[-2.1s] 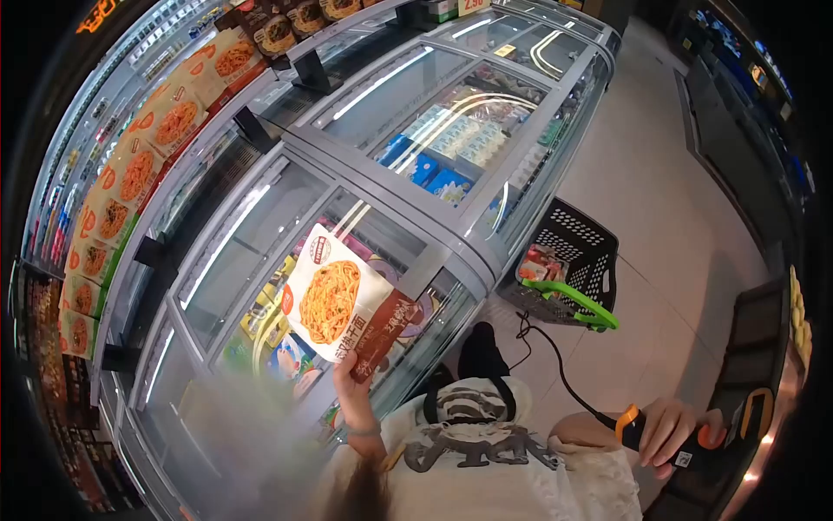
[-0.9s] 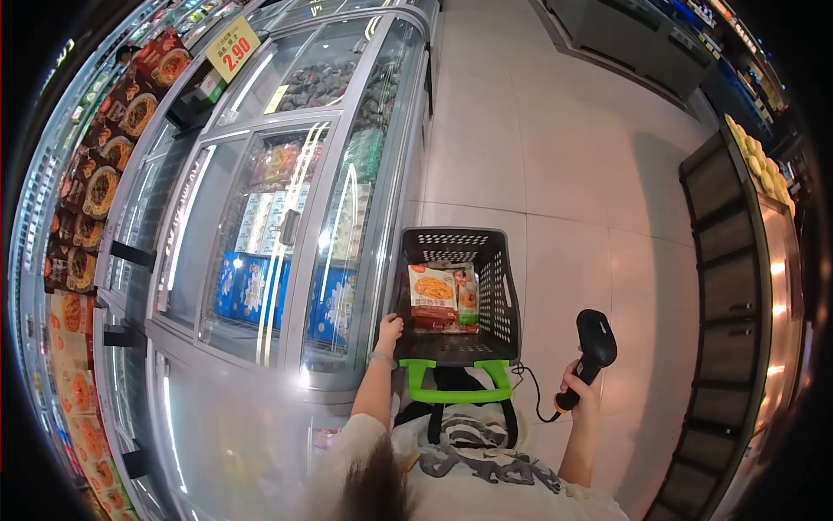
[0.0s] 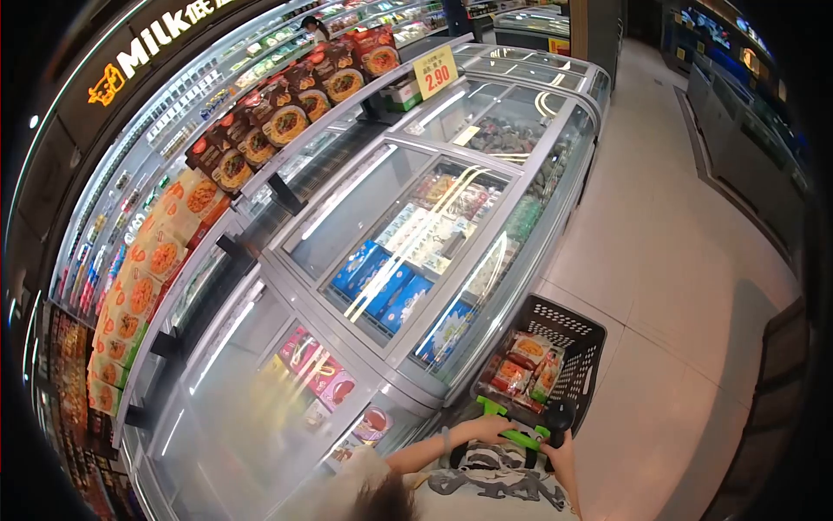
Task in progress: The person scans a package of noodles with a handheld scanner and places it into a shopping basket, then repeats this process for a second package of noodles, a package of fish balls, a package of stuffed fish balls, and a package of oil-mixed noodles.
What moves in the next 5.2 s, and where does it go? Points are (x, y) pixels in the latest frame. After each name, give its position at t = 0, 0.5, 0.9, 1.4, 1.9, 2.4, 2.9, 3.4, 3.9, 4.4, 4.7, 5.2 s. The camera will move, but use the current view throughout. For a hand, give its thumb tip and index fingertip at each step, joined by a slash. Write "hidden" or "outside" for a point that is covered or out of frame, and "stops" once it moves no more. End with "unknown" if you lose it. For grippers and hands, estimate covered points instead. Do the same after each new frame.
black handheld barcode scanner: (558, 422) (555, 422) (554, 425) (568, 400) (586, 359) (609, 307) (615, 286) (599, 257) (616, 237) (621, 200) (621, 187) (520, 18)
black wheeled shopping basket with green handle: (544, 365) (543, 365) (539, 366) (547, 351) (563, 319) (588, 285) (593, 260) (583, 248) (579, 232) (589, 205) (589, 175) (558, 79)
left hand: (504, 442)/(516, 429) (499, 438)/(510, 428) (503, 435)/(513, 426) (517, 415)/(529, 402) (538, 371)/(549, 359) (567, 324)/(578, 311) (578, 299)/(586, 285) (570, 281)/(574, 262) (529, 235)/(525, 219) (505, 210)/(494, 201) (511, 194)/(500, 186) (471, 159)/(456, 153)
right hand: (542, 446)/(555, 426) (534, 444)/(555, 430) (531, 446)/(551, 427) (548, 424)/(562, 409) (567, 381)/(583, 365) (594, 330)/(609, 315) (602, 301)/(616, 286) (585, 266)/(606, 260) (601, 242)/(614, 239) (612, 210)/(624, 203) (608, 184)/(616, 183) (512, 31)/(516, 25)

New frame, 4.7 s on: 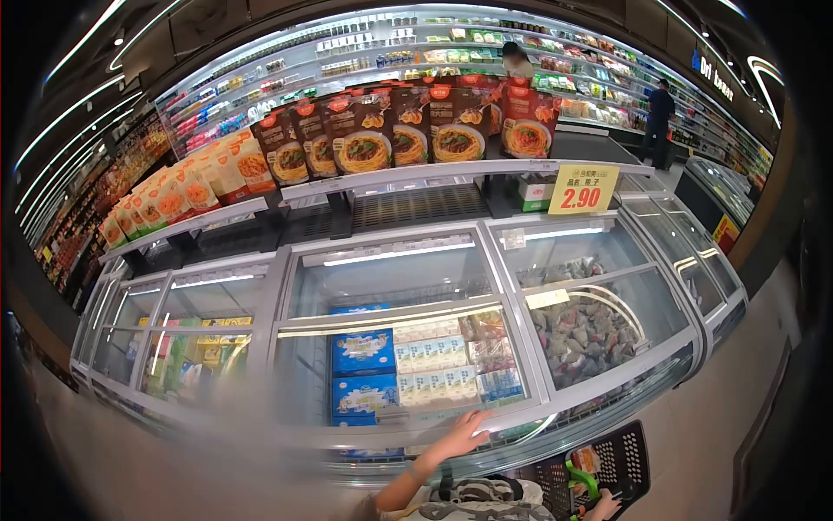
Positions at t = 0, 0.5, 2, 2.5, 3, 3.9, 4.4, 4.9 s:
black handheld barcode scanner: (616, 499) (712, 230) (495, 121) (521, 112) (547, 188) (558, 319) (571, 332) (569, 370)
black wheeled shopping basket with green handle: (596, 472) (627, 453) stops
brown spaghetti pouch: (458, 124) (458, 124) (456, 125) (475, 117) (502, 209) (473, 311) (489, 316) (409, 383)
left hand: (488, 433)/(491, 412) (479, 370)/(473, 346) (410, 318)/(399, 305) (407, 315)/(397, 301) (467, 302)/(442, 277) (431, 338)/(440, 340) (445, 344)/(456, 346) (432, 380)/(459, 377)
right hand: (608, 487)/(619, 487) (686, 243)/(699, 237) (480, 129)/(495, 123) (501, 120)/(522, 115) (530, 191)/(540, 179) (544, 336)/(547, 312) (557, 350)/(560, 324) (562, 416)/(549, 371)

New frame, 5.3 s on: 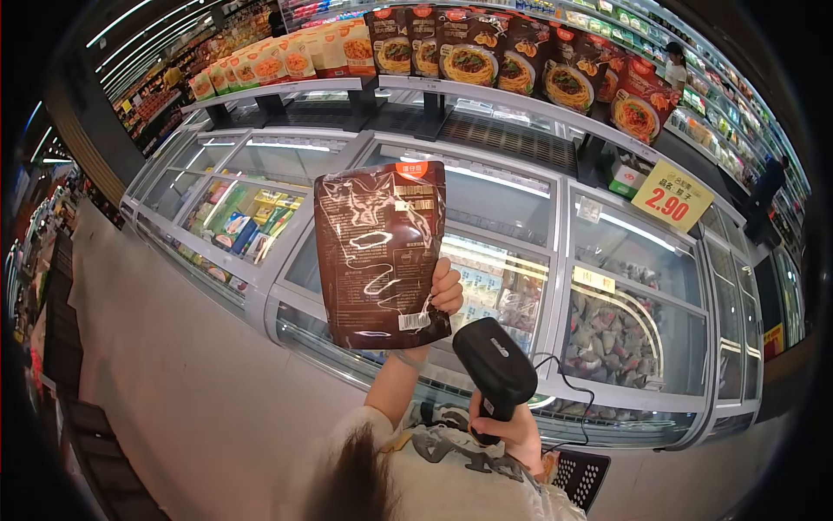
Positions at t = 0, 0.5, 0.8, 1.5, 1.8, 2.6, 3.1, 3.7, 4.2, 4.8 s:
black handheld barcode scanner: (495, 371) (468, 381) (467, 383) (538, 351) (560, 338) outside outside outside (626, 476) (606, 167)
brown spaghetti pouch: (381, 255) (366, 262) (368, 266) (443, 299) (495, 298) (575, 342) (608, 478) (563, 490) hidden hidden
left hand: (425, 267)/(428, 284) (416, 273)/(425, 289) (423, 277)/(426, 293) (443, 284)/(452, 298) (446, 286)/(466, 298) (529, 360)/(540, 341) (592, 482)/(600, 477) (586, 465)/(584, 446) (518, 323)/(524, 308) (341, 228)/(349, 216)
right hand: (474, 425)/(473, 380) (461, 438)/(462, 422) (460, 439)/(462, 422) (484, 384)/(498, 349) (515, 366)/(542, 339) outside outside outside (575, 495)/(622, 454) (541, 155)/(552, 153)

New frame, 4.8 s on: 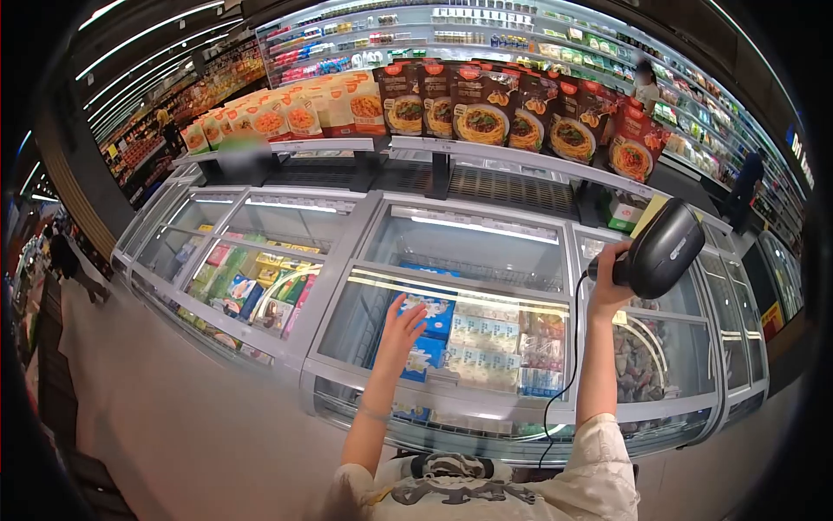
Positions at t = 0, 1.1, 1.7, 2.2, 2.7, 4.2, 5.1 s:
black handheld barcode scanner: (655, 254) (518, 116) (501, 118) (464, 217) (431, 404) (466, 429) outside
brown spaghetti pouch: (483, 106) (483, 106) (466, 110) (400, 170) (310, 301) (422, 353) outside
left hand: (406, 311)/(406, 296) (455, 141)/(453, 122) (451, 131)/(456, 121) (371, 175)/(372, 175) (330, 277)/(344, 281) (418, 332)/(430, 337) (553, 503)/(550, 512)
right hand: (606, 246)/(613, 244) (504, 128)/(517, 117) (486, 138)/(497, 122) (425, 247)/(433, 200) (404, 443)/(408, 403) (431, 433)/(451, 420) outside

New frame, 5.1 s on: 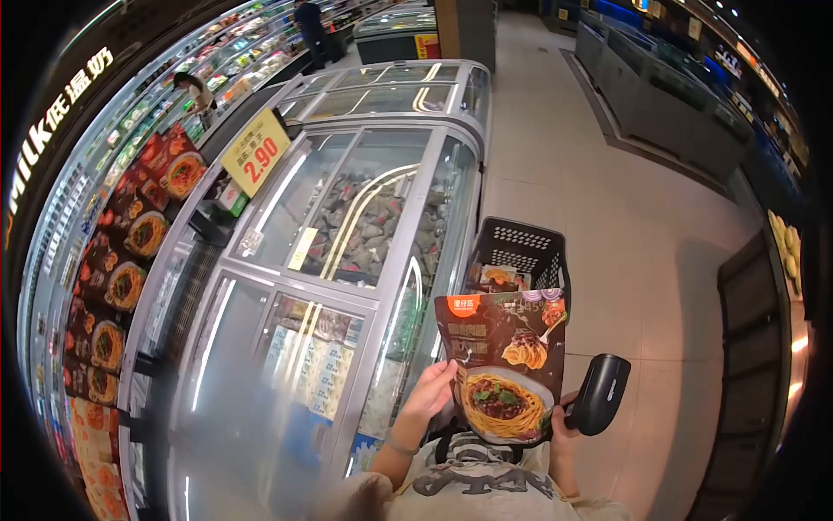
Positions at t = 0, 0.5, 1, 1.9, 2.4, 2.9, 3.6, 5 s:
black handheld barcode scanner: (596, 396) (645, 339) (640, 290) (552, 292) (553, 271) (574, 228) (581, 187) (560, 96)
black wheeled shopping basket with green handle: (518, 271) (518, 271) (518, 271) (515, 281) (524, 271) (536, 243) (535, 216) (531, 138)
brown spaghetti pouch: (504, 365) (499, 253) (523, 240) (495, 77) stops
left hand: (450, 364)/(465, 364) (474, 268)/(479, 266) (495, 237)/(482, 230) (521, 309)/(519, 304) (515, 282)/(514, 278) (539, 237)/(538, 237) (554, 197)/(551, 196) (534, 99)/(532, 100)
right hand: (555, 408)/(562, 403) (621, 340)/(626, 343) (618, 295)/(623, 296) (553, 312)/(551, 297) (539, 289)/(555, 278) (562, 242)/(574, 234) (572, 201)/(580, 193) (552, 101)/(558, 98)

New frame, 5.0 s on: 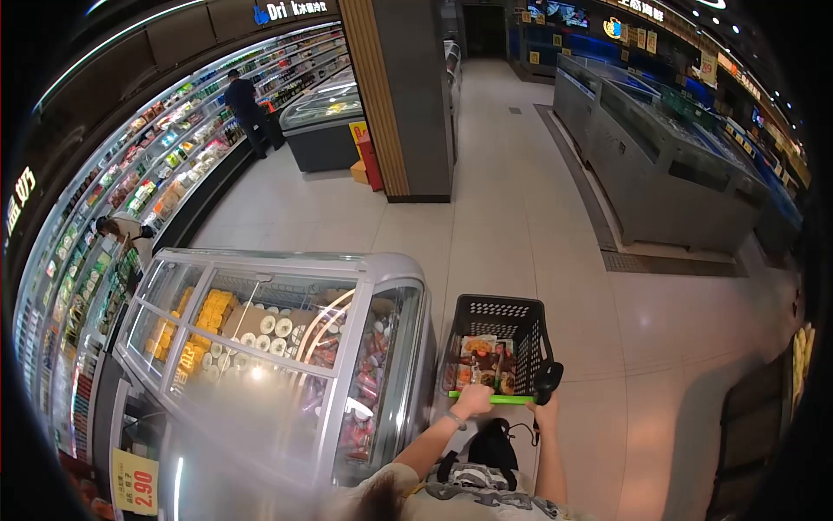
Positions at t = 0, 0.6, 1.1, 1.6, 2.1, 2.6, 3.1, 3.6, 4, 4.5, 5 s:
black handheld barcode scanner: (548, 382) (542, 273) (522, 222) (495, 188) (478, 171) (455, 156) (405, 156) (360, 158) (319, 166) (283, 177) (248, 183)
black wheeled shopping basket with green handle: (496, 349) (494, 269) (470, 238) (449, 218) (441, 207) (424, 198) (377, 198) (336, 201) (301, 205) (270, 212) (237, 217)
left hand: (491, 403)/(488, 398) (503, 306)/(500, 300) (497, 257)/(492, 255) (481, 227)/(476, 226) (481, 202)/(476, 205) (465, 184)/(458, 187) (411, 181)/(408, 185) (364, 183)/(360, 187) (322, 191)/(318, 194) (283, 199)/(281, 202) (247, 205)/(246, 207)
right hand: (527, 405)/(543, 387) (534, 296)/(543, 277) (522, 242)/(522, 228) (497, 204)/(495, 192) (487, 182)/(481, 175) (465, 164)/(458, 159) (413, 164)/(406, 160) (366, 166)/(362, 161) (325, 171)/(322, 168) (288, 181)/(286, 177) (251, 187)/(251, 183)

